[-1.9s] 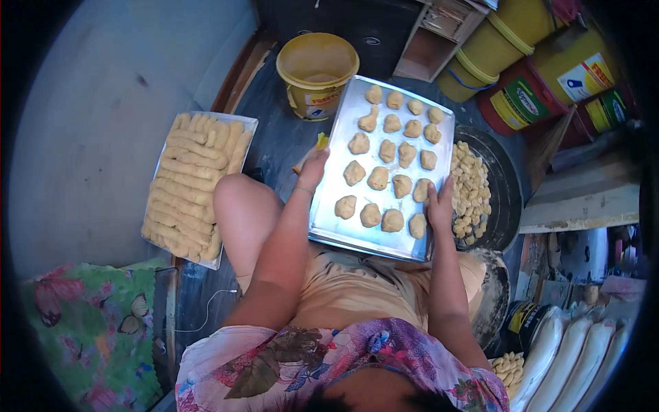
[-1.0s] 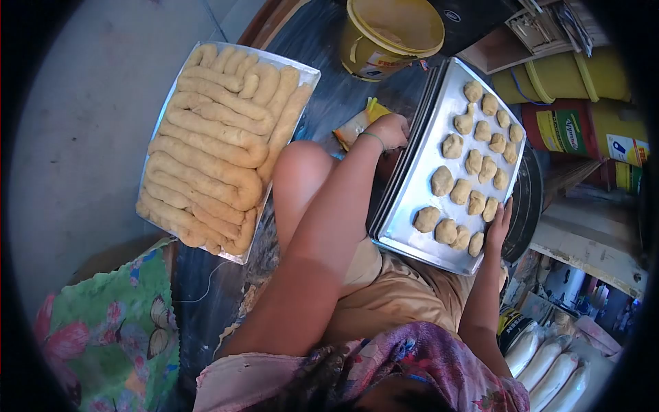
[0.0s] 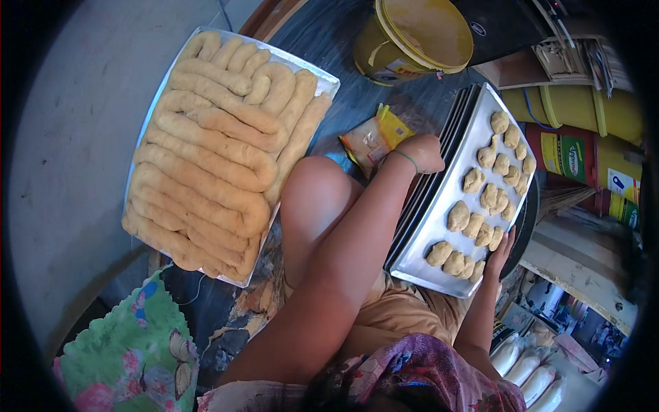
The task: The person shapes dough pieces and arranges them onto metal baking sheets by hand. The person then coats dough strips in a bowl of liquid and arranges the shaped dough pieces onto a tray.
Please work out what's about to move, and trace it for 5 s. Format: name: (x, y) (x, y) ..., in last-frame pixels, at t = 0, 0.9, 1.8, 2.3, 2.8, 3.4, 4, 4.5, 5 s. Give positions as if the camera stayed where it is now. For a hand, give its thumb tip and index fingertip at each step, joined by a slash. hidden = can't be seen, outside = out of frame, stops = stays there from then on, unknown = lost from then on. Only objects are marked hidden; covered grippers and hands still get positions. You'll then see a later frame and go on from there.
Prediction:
stack of metal baking sheets with dough balls: (468, 191) (466, 206) (471, 197) stops
long dough rope: hidden hidden (395, 325) (475, 347) (514, 376) (496, 316) (480, 307) (495, 315) (495, 316)
left hand: (433, 164)/(430, 160) (447, 171)/(446, 155) (516, 328)/(522, 322) (494, 321)/(495, 316) (466, 363)/(467, 357) (493, 312)/(492, 299) (492, 307)/(493, 298) (489, 309)/(493, 301) (489, 313)/(491, 306)
right hand: (506, 235)/(512, 226) (502, 250)/(510, 236) (411, 309)/(410, 309) (478, 351)/(479, 337) (533, 399)/(542, 392) (427, 303)/(421, 306) (451, 291)/(457, 288) (423, 291)/(425, 288) (420, 310)/(421, 310)

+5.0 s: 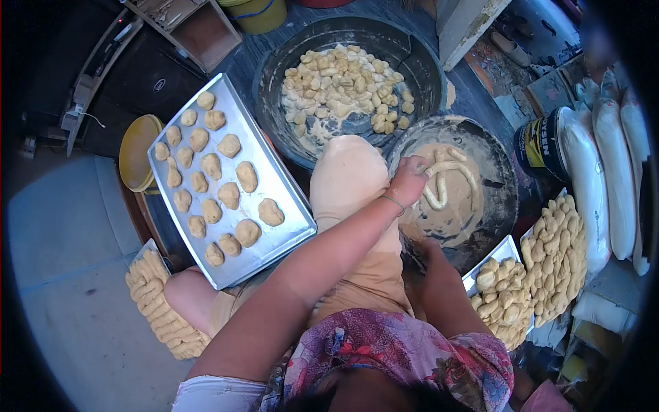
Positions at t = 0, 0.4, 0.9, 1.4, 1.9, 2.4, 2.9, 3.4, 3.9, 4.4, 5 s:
long dough rope: (447, 165) (453, 168) (465, 168) (455, 156) (454, 156) (453, 159) (453, 157) (456, 158) (460, 157) (467, 176) (449, 171)
shorter bent dough strip: (439, 204) (439, 204) (439, 204) (439, 204) (431, 197) (438, 185) (444, 192) (428, 197) (434, 192) (422, 196) (406, 201)
left hand: (428, 175)/(425, 163) (428, 173)/(424, 161) (423, 185)/(425, 186) (436, 162)/(435, 156) (427, 158)/(426, 153) (432, 163)/(427, 162) (430, 163)/(425, 161) (437, 170)/(432, 168) (437, 169)/(431, 167) (435, 168)/(430, 166) (427, 162)/(427, 163)
right hand: (421, 229)/(427, 225) (390, 230)/(389, 223) (435, 143)/(442, 134) (387, 200)/(394, 199) (451, 181)/(461, 184) (428, 189)/(435, 190) (388, 183)/(389, 176) (433, 187)/(429, 187) (432, 200)/(443, 203) (478, 185)/(473, 170) (402, 221)/(418, 209)

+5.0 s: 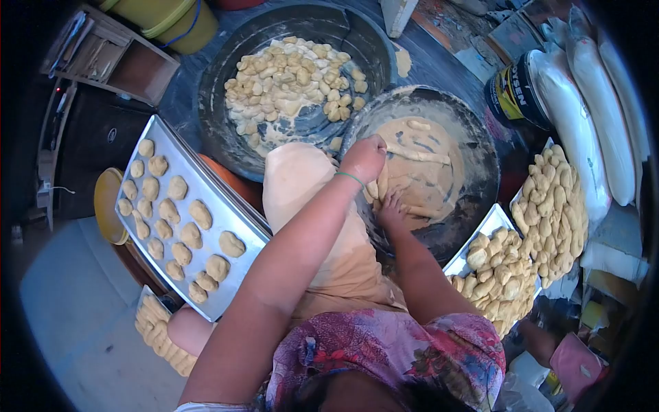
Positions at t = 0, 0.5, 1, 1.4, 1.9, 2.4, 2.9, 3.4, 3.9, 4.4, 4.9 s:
long dough rope: (410, 152) (408, 159) (472, 178) (380, 167) (199, 163) (144, 347) (154, 319) (137, 342) (146, 319) stops
left hand: (382, 149)/(383, 149) (387, 174)/(396, 154) (404, 198)/(406, 178) (441, 210)/(445, 190) (60, 258)/(54, 225) (123, 357)/(112, 345) (157, 321)/(154, 315) (120, 340)/(115, 333) (137, 328)/(132, 328) (139, 328)/(132, 320) (141, 320)/(138, 315)
right hand: (379, 207)/(394, 191) (378, 197)/(381, 189) (537, 208)/(536, 181) (418, 209)/(420, 179) (392, 185)/(389, 177) (119, 320)/(113, 287) (113, 330)/(107, 316) (115, 357)/(109, 345) (159, 320)/(150, 313) (156, 316)/(148, 307) (161, 323)/(146, 308)

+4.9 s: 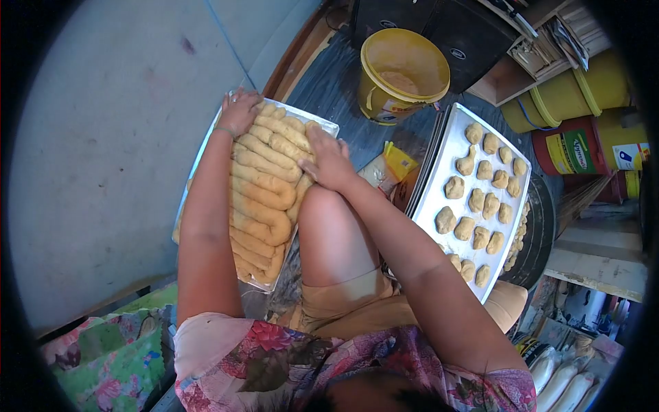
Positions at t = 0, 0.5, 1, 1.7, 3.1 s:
long dough rope: (282, 131) (285, 130) (289, 134) (275, 115) (276, 126)
left hand: (257, 109)/(258, 100) (250, 98)/(249, 90) (269, 108)/(262, 95) (223, 77)/(225, 68) (243, 114)/(250, 98)
right hand: (299, 166)/(308, 132) (328, 139)/(339, 116) (306, 174)/(314, 144) (305, 158)/(309, 135) (295, 159)/(295, 130)

